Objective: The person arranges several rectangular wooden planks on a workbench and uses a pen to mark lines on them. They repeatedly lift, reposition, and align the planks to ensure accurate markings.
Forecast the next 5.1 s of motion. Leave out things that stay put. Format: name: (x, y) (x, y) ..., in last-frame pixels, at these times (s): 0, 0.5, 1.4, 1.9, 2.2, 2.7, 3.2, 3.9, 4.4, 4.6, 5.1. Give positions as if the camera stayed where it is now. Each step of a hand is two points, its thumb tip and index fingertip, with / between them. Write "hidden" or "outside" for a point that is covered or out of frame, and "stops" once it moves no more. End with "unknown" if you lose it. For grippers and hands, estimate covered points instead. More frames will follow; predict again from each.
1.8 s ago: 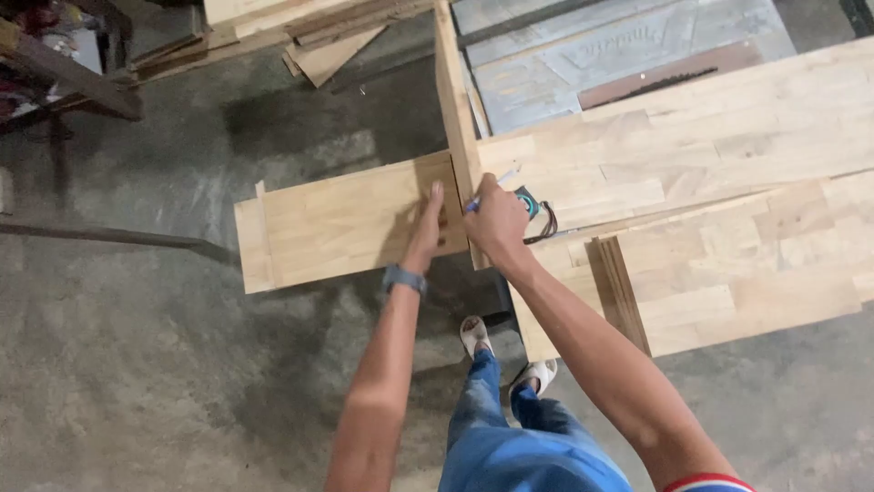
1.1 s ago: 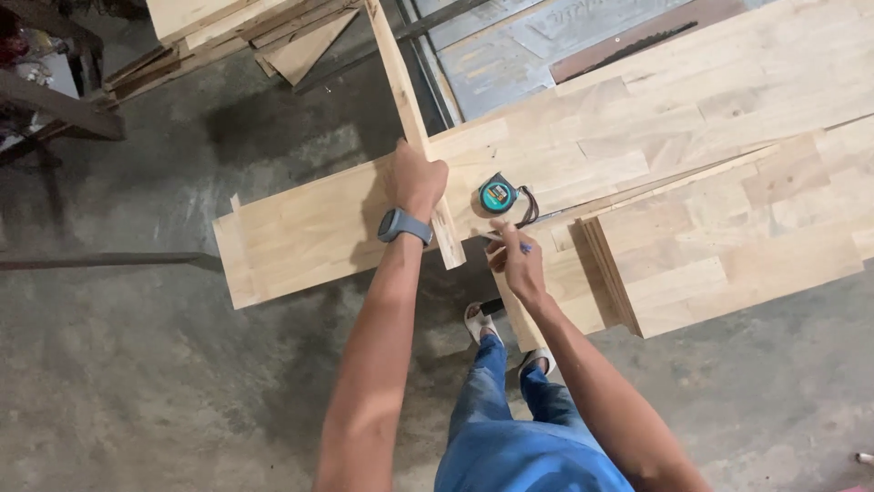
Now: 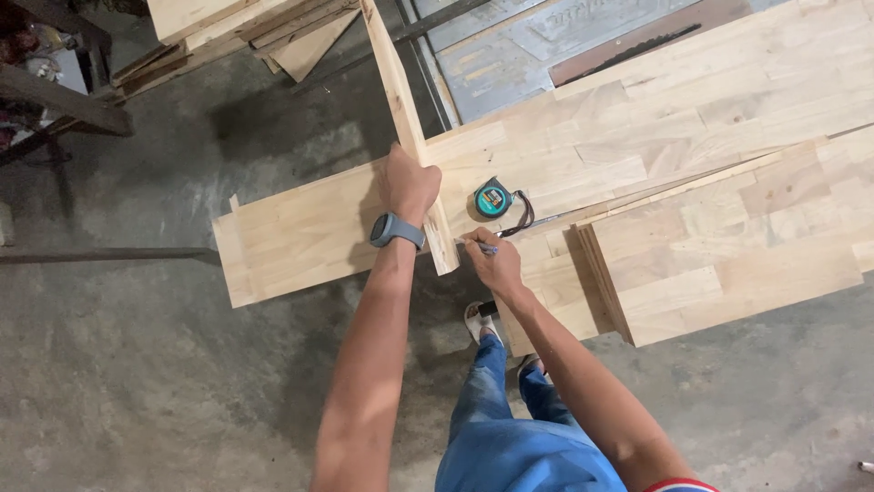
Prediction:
blue and white pen: (479, 246) (483, 247) (633, 307) (732, 346) outside (859, 270) (866, 251) (777, 166) (650, 123) (650, 126) outside
teal tape measure: (492, 200) (492, 200) (492, 200) (492, 200) (492, 200) (508, 205) (556, 303) stops
short pale wooden plank: (408, 133) (408, 133) (308, 227) stops
short wooden plank with darker patches: (724, 246) (724, 246) (724, 246) (724, 246) (724, 246) (724, 246) (724, 246) (632, 164) (544, 148) (544, 151) (746, 206)
left hand: (423, 176)/(400, 149) (423, 175)/(403, 150) (283, 253)/(281, 237) (281, 256)/(275, 261) (323, 232)/(301, 232) (518, 211)/(507, 196) (608, 302)/(590, 278) (525, 230)/(515, 228) (469, 203)/(452, 188) (469, 207)/(454, 194) (615, 278)/(597, 247)
right hand: (468, 241)/(464, 243) (469, 242)/(467, 244) (701, 308)/(710, 324) (708, 316)/(746, 333) (835, 286)/outside (818, 256)/(845, 253) (819, 247)/(843, 250) (723, 186)/(736, 199) (621, 157)/(634, 134) (615, 154)/(638, 134) (860, 185)/outside

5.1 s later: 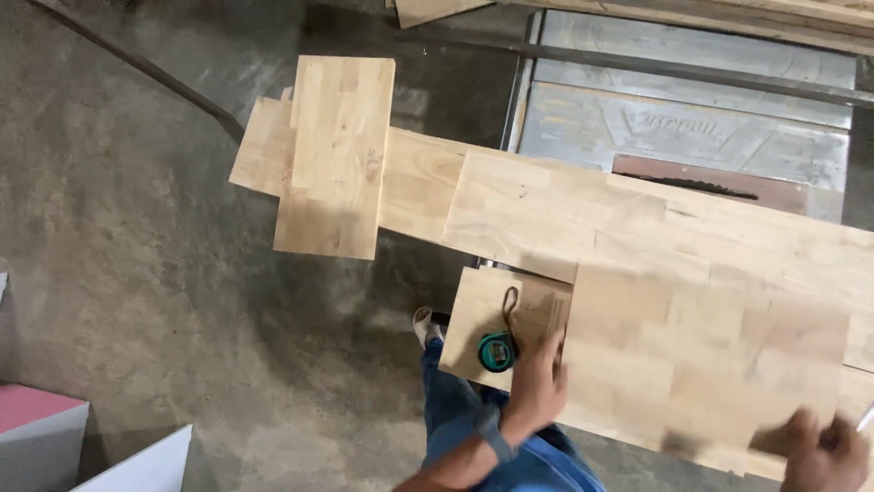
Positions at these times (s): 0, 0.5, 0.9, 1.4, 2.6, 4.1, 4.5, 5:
blue and white pen: (855, 428) (788, 445) (795, 468) (730, 399) (711, 266) hidden hidden (704, 244)
short pale wooden plank: (336, 156) (336, 156) (337, 164) (406, 168) (585, 224) stops
short wooden plank with darker patches: (701, 366) (678, 389) (654, 385) stops
left hand: (561, 358)/(563, 324) (550, 379)/(540, 360) (322, 244)/(330, 237) (328, 255)/(337, 234) (493, 202)/(475, 188) (452, 243)/(450, 225) stops
right hand: (798, 406)/(812, 409) (732, 432)/(748, 450) (735, 441)/(775, 456) (713, 377)/(725, 384) (669, 273)/(682, 291) (647, 263)/(670, 272) (649, 265)/(669, 275) (644, 266)/(671, 265)

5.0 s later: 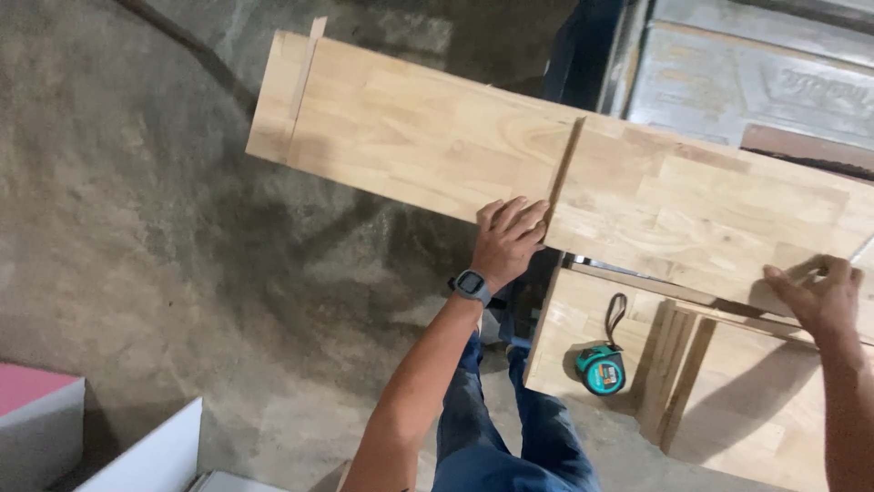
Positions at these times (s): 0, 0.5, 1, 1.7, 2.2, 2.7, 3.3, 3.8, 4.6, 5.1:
blue and white pen: (858, 254) (850, 260) (808, 260) (810, 284) (814, 285) (816, 284) outside outside hidden hidden
short pale wooden plank: (710, 219) (666, 214) (644, 211) (654, 206) (658, 205) (658, 207) (693, 225) stops
short wooden plank with darker patches: (785, 417) (785, 417) (785, 417) (785, 417) (785, 417) (785, 417) (785, 417) (788, 419) (794, 423) outside
left hand: (547, 238)/(549, 225) (548, 250)/(552, 229) (535, 248)/(536, 228) (774, 190)/(760, 166) (779, 188)/(777, 172) (778, 190)/(776, 173) (616, 247)/(616, 219) (546, 242)/(563, 229) (556, 249)/(564, 230) (547, 251)/(558, 233)
right hand: (768, 273)/(800, 272) (771, 295)/(806, 269) (791, 285)/(797, 288) (799, 318)/(787, 313) (799, 320)/(786, 312) (802, 320)/(788, 312) outside (840, 479)/outside outside/(865, 484) unknown

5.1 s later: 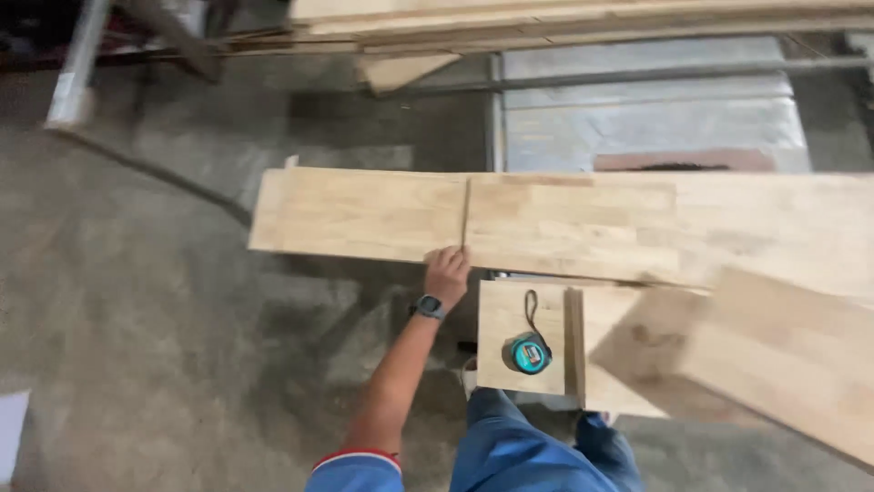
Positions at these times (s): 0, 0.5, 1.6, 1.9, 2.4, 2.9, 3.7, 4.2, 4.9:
blue and white pen: hidden hidden outside outside (867, 202) (865, 263) (742, 275) (743, 276) (805, 266)
short wooden plank with darker patches: (831, 314) outside (806, 185) (801, 186) (796, 172) (775, 172) (786, 171) (784, 170) (731, 163)
left hand: (468, 263)/(470, 247) (570, 246)/(564, 227) (684, 267)/(672, 276) (685, 262)/(670, 278) outside/(823, 91) (850, 180)/(837, 84) (845, 185)/outside (838, 187)/(873, 79) (871, 156)/outside

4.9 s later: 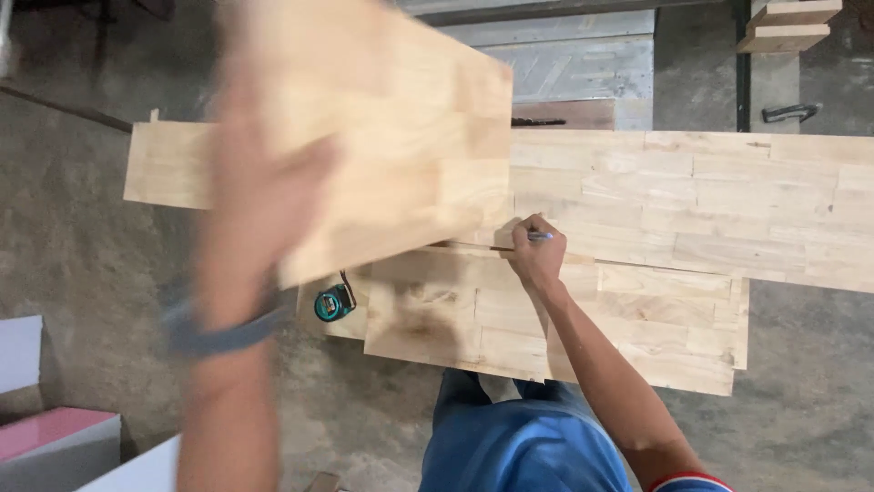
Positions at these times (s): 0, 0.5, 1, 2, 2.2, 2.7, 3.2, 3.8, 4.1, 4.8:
blue and white pen: (537, 235) (500, 243) (494, 248) (648, 267) (760, 248) (723, 213) (684, 218) (687, 211) (695, 212) (677, 203)
short wooden plank with darker patches: (376, 137) (365, 339) (405, 336) (518, 248) (633, 202) (622, 197) (596, 200) (587, 197) (589, 199) (575, 198)
left hand: (338, 146)/(292, 70) (286, 363)/(275, 335) (333, 353)/(326, 327) (406, 237)/(413, 236) (456, 226)/(454, 238) (462, 244)/(457, 249) (460, 248)/(460, 255) (467, 245)/(483, 240) (469, 247)/(484, 241) (471, 251)/(478, 246)
right hand: (521, 229)/(523, 241) (494, 237)/(496, 244) (481, 242)/(488, 246) (624, 260)/(626, 255) (733, 255)/(750, 262) (703, 213)/(712, 210) (682, 205)/(676, 209) (673, 212)/(679, 209) (668, 211)/(681, 209) (656, 209)/(663, 204)

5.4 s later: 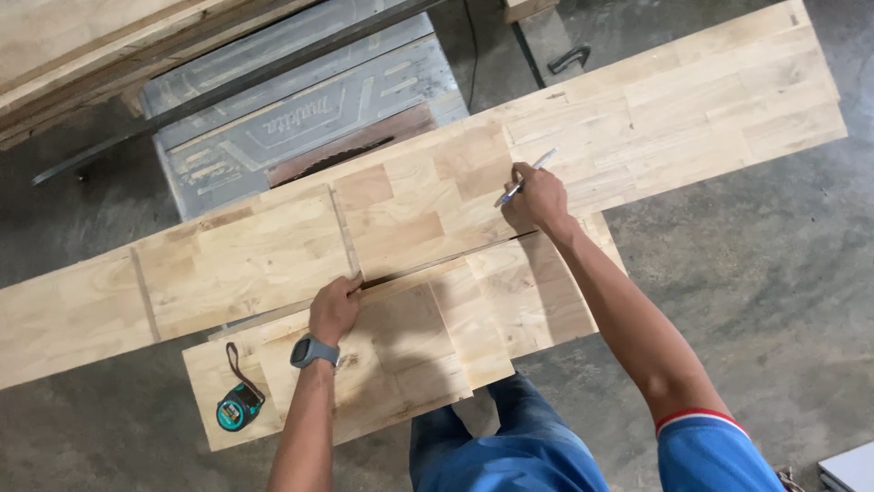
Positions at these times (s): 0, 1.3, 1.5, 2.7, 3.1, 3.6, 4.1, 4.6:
blue and white pen: (524, 179) (539, 174) (539, 177) (478, 352) (579, 349) (639, 394) (746, 301) (867, 195)
short wooden plank with dark knot: (362, 366) (362, 366) (362, 366) (376, 355) (463, 356) (520, 363) (775, 285) (727, 165)
left hand: (357, 290)/(362, 281) (340, 297)/(361, 277) (355, 294)/(372, 279) (326, 390)/(287, 382) (404, 412)/(363, 390) (444, 392)/(414, 365) (649, 329)/(636, 296) (634, 248)/(602, 216)
right hand: (507, 189)/(511, 174) (517, 183)/(520, 167) (514, 186)/(520, 170) (454, 365)/(470, 330) (546, 349)/(560, 335) (612, 394)/(602, 356) (837, 335)/(816, 290) (829, 195)/(817, 160)

